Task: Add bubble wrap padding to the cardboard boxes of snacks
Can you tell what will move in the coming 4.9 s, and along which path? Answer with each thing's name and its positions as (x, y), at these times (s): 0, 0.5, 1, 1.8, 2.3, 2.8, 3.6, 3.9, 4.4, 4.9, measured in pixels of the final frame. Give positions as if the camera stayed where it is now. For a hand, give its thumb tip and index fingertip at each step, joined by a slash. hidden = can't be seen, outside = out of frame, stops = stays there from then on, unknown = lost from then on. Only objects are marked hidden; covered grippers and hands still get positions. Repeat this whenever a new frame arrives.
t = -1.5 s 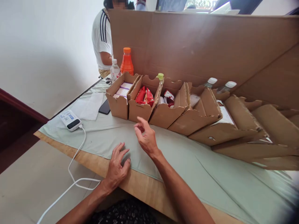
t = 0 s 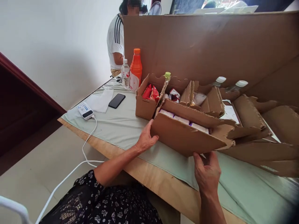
bubble wrap sheet: (100, 101) (102, 102) (124, 128) (166, 178) (160, 159) (160, 159) (169, 157) (166, 162) (165, 163) (163, 159)
left hand: (155, 135)/(152, 121) (114, 113)/(112, 110) (122, 149)/(128, 146) (137, 145)/(143, 150) (147, 162)/(152, 151) (150, 164)/(155, 156) (138, 145)/(140, 148) (138, 157)/(144, 155) (148, 164)/(152, 154) (141, 149)/(142, 141)
right hand: (193, 153)/(198, 148) (188, 156)/(190, 154) (196, 168)/(202, 159) (187, 174)/(185, 173) (163, 169)/(162, 156) (172, 175)/(166, 165) (203, 187)/(196, 186) (206, 191)/(197, 176) (199, 188)/(196, 176) (196, 178)/(200, 172)

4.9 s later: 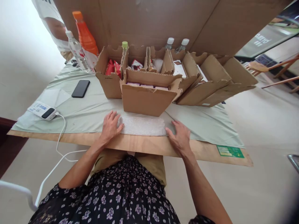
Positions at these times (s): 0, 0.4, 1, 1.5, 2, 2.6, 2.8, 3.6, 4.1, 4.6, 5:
cardboard box of white and purple packs: (149, 94) (149, 94) (149, 94) (149, 94) (149, 94) (168, 109) (127, 98) (77, 104) (83, 83) (93, 71) (94, 71)
bubble wrap sheet: (142, 125) (144, 131) (151, 86) (153, 91) (94, 63) stops
left hand: (122, 125)/(122, 118) (122, 125)/(122, 126) (130, 80)/(130, 82) (147, 79)/(138, 88) (123, 82)/(117, 75) (139, 118)/(127, 97) (111, 112)/(97, 98) (83, 122)/(52, 120) (94, 99)/(70, 97) (106, 94)/(99, 91) (108, 95)/(101, 92)
right hand: (167, 128)/(170, 123) (166, 134)/(167, 136) (174, 87)/(176, 89) (169, 82)/(171, 92) (186, 94)/(190, 86) (182, 120)/(187, 111) (151, 113)/(155, 101) (101, 100)/(103, 93) (106, 109)/(103, 102) (108, 107)/(104, 105) (107, 105)/(105, 104)

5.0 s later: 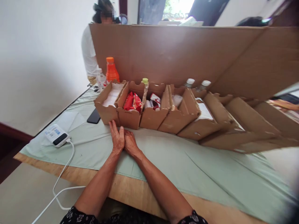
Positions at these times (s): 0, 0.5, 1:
left hand: (120, 126)/(113, 120) (124, 132)/(114, 123) (136, 165)/(135, 153)
right hand: (118, 135)/(115, 133) (122, 169)/(122, 160) (162, 222)/(158, 205)

